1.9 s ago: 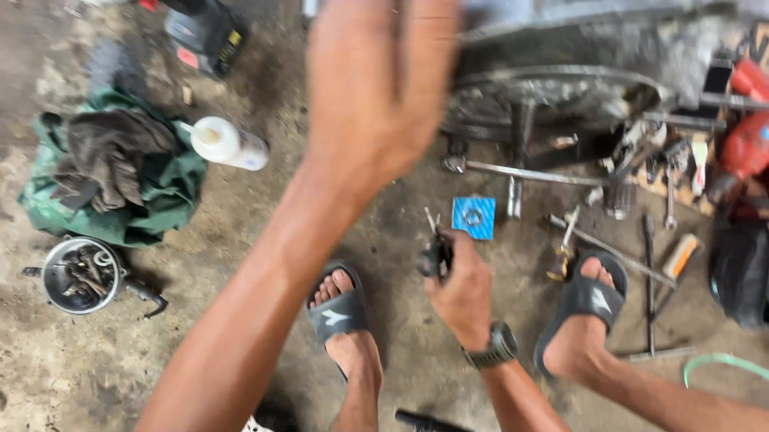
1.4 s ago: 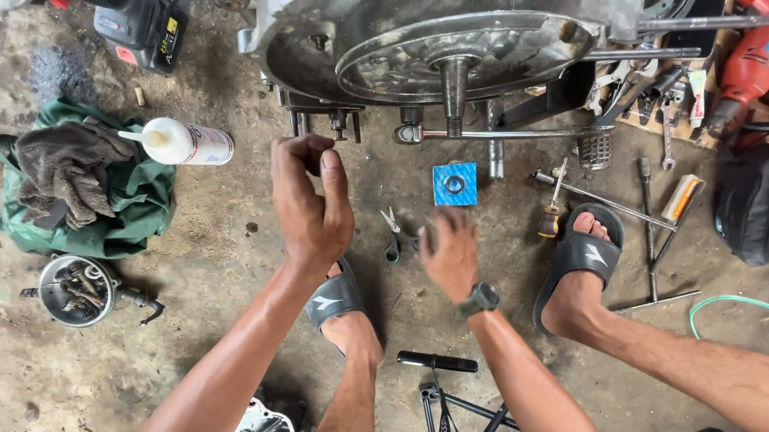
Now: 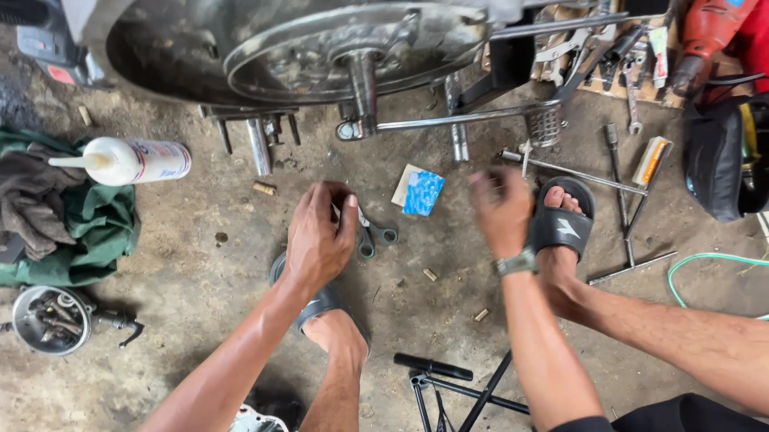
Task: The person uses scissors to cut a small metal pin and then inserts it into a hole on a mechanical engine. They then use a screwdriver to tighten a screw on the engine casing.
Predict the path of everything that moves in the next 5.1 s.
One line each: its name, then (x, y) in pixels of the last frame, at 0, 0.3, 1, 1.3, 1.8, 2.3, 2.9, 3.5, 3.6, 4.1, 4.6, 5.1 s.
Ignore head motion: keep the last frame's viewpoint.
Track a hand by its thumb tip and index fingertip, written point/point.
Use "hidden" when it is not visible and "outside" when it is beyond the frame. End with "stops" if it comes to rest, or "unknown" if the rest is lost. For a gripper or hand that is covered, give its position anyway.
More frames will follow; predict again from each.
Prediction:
black ring seal: (537, 154) (575, 123) hidden hidden hidden hidden hidden hidden hidden hidden hidden hidden
small metal screw: hidden hidden hidden hidden (285, 109) (272, 77) (282, 110) (272, 124) (283, 96) (274, 76) stops
left hand: (351, 200)/(347, 198) (381, 205)/(375, 203) (393, 206)/(394, 203) (324, 174)/(340, 168) (233, 116)/(264, 120) (168, 142)/(198, 132) (215, 143)/(201, 111) (174, 116)/(227, 149) (174, 122)/(227, 144) (169, 134)/(212, 147) (175, 131)/(219, 146) (177, 136)/(221, 148)
right hand: (476, 175)/(486, 175) (558, 117)/(569, 118) (481, 192)/(482, 189) (345, 193)/(349, 181) (290, 123)/(301, 118) (276, 101)/(292, 95) (288, 122)/(299, 127) (281, 135)/(286, 135) (289, 114)/(295, 121) (276, 98)/(287, 102) (268, 93)/(276, 100) (269, 93)/(275, 95)

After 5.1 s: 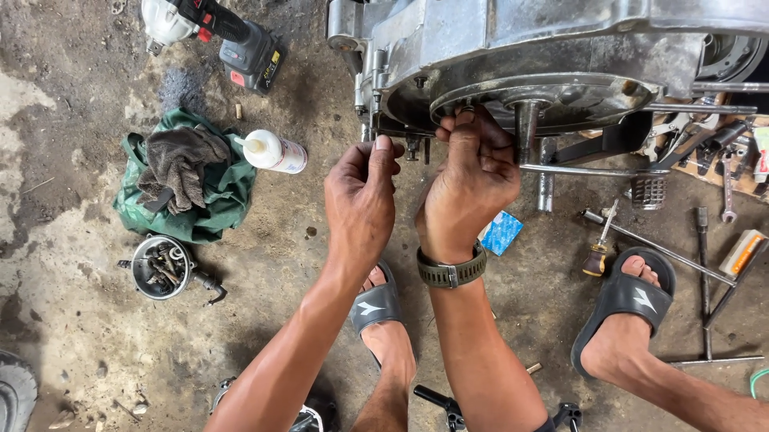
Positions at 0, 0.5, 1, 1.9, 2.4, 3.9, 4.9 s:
screwdriver with brown and yellow handle: (601, 245) (601, 245) (601, 245) (601, 243) (503, 249) (496, 208) (473, 207)
left hand: (384, 137)/(402, 153) (402, 133)/(418, 143) (429, 109)/(433, 115) (464, 114)/(463, 117) (461, 117)/(465, 118) (461, 116)/(460, 113) (449, 113)/(458, 122)
right hand: (460, 119)/(464, 122) (466, 117)/(469, 123) (477, 114)/(476, 126) (584, 250)/(617, 240) (503, 260)/(507, 226) (488, 232)/(494, 196) (468, 230)/(471, 197)

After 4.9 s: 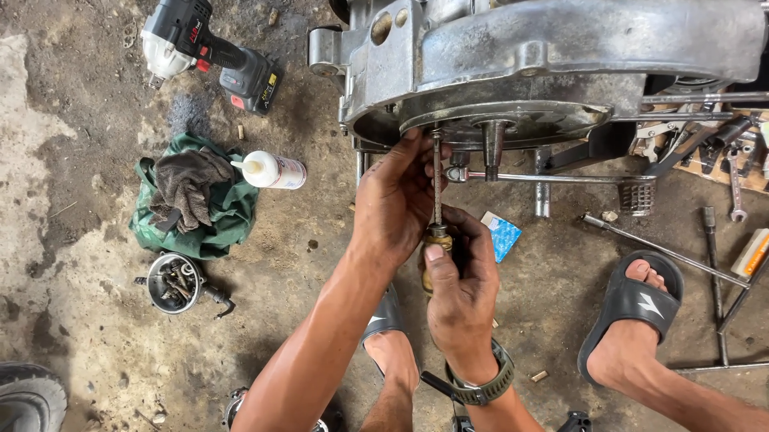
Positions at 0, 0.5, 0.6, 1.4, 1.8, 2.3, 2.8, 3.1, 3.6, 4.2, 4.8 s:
screwdriver with brown and yellow handle: (437, 228) (426, 232) (428, 233) (428, 235) (426, 234) (429, 233) (428, 239) stops
left hand: (417, 136)/(428, 143) (424, 145)/(445, 150) (426, 146)/(444, 151) (437, 160)/(443, 165) (433, 170)/(453, 172) (345, 151)/(369, 175) (312, 118)/(357, 83) (316, 117)/(363, 80) (314, 114)/(360, 81) (318, 105)/(357, 73) (308, 104)/(356, 73)
right hand: (438, 248)/(442, 216) (446, 236)/(414, 246) (450, 237)/(418, 243) (454, 238)/(418, 240) (442, 246)/(418, 244) (451, 237)/(408, 245) (448, 248)/(411, 246) (439, 250)/(417, 265) (432, 244)/(438, 209) (430, 249)/(417, 234) (446, 237)/(421, 213)

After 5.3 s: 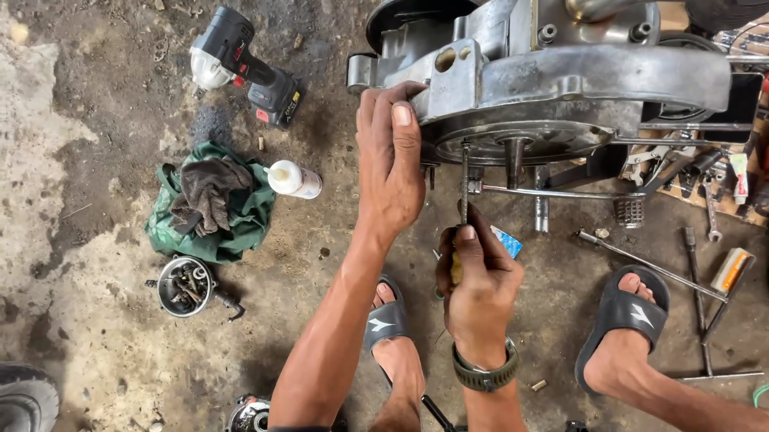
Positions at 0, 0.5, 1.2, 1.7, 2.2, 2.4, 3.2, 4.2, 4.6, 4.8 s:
screwdriver with brown and yellow handle: (464, 229) (465, 221) (479, 230) (481, 238) (467, 231) (464, 231) (462, 230) (460, 230) (473, 232) (468, 230)
left hand: (400, 107)/(424, 86) (409, 91)/(429, 84) (428, 83)/(430, 98) (511, 46)/(490, 57) (501, 47)/(485, 62) (501, 52)/(486, 63) (494, 49)/(485, 57) (403, 131)/(398, 122) (497, 168)/(477, 182) (497, 159)/(491, 172)
right hand: (468, 230)/(462, 205) (468, 218)/(454, 203) (479, 237)/(477, 227) (480, 239)/(494, 210) (484, 229)/(468, 252) (447, 244)/(460, 225) (472, 233)/(455, 209) (470, 234)/(450, 205) (476, 236)/(480, 203) (486, 233)/(465, 209)

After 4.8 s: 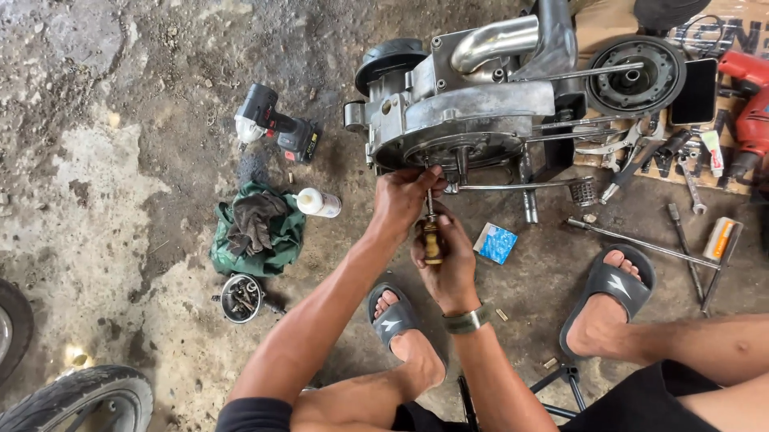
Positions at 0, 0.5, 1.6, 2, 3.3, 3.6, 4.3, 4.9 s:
left hand: (444, 167)/(444, 177) (439, 172)/(429, 182) (432, 163)/(438, 178) (429, 161)/(441, 167) (430, 160)/(446, 163) (439, 167)/(441, 170) (434, 165)/(443, 169) (433, 166)/(441, 167)
right hand: (443, 221)/(429, 206) (436, 224)/(425, 219) (441, 221)/(431, 216) (430, 220)/(434, 202) (446, 228)/(427, 231) (434, 225)/(445, 208) (432, 230)/(444, 218) (431, 226)/(445, 216)

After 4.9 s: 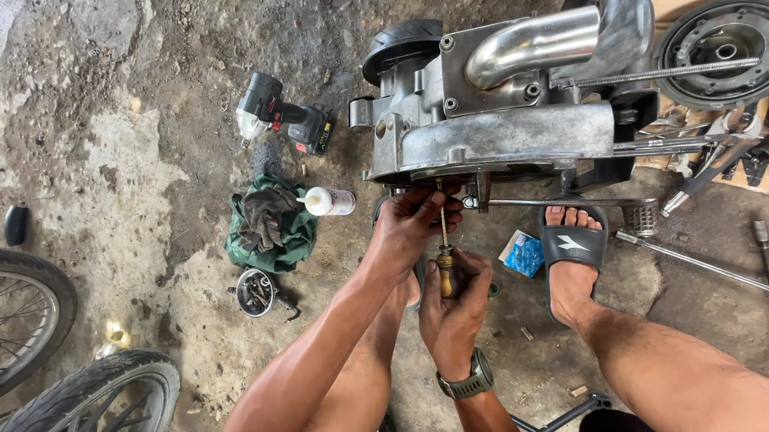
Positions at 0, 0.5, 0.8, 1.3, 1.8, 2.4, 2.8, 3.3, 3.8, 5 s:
left hand: (443, 195)/(456, 191) (446, 194)/(451, 194) (451, 195)/(445, 208) (452, 200)/(456, 201) (458, 197)/(452, 208) (454, 204)/(456, 211) (459, 204)/(450, 219) (459, 205)/(458, 216) (455, 199)/(455, 212) (362, 171)/(388, 147)
right hand: (437, 269)/(455, 256) (442, 267)/(430, 261) (429, 274)/(447, 261) (468, 263)/(424, 278) (440, 269)/(445, 257) (450, 266)/(430, 274) (449, 268)/(445, 258) (449, 270)/(446, 247) (451, 258)/(447, 236) (453, 254)/(451, 278)

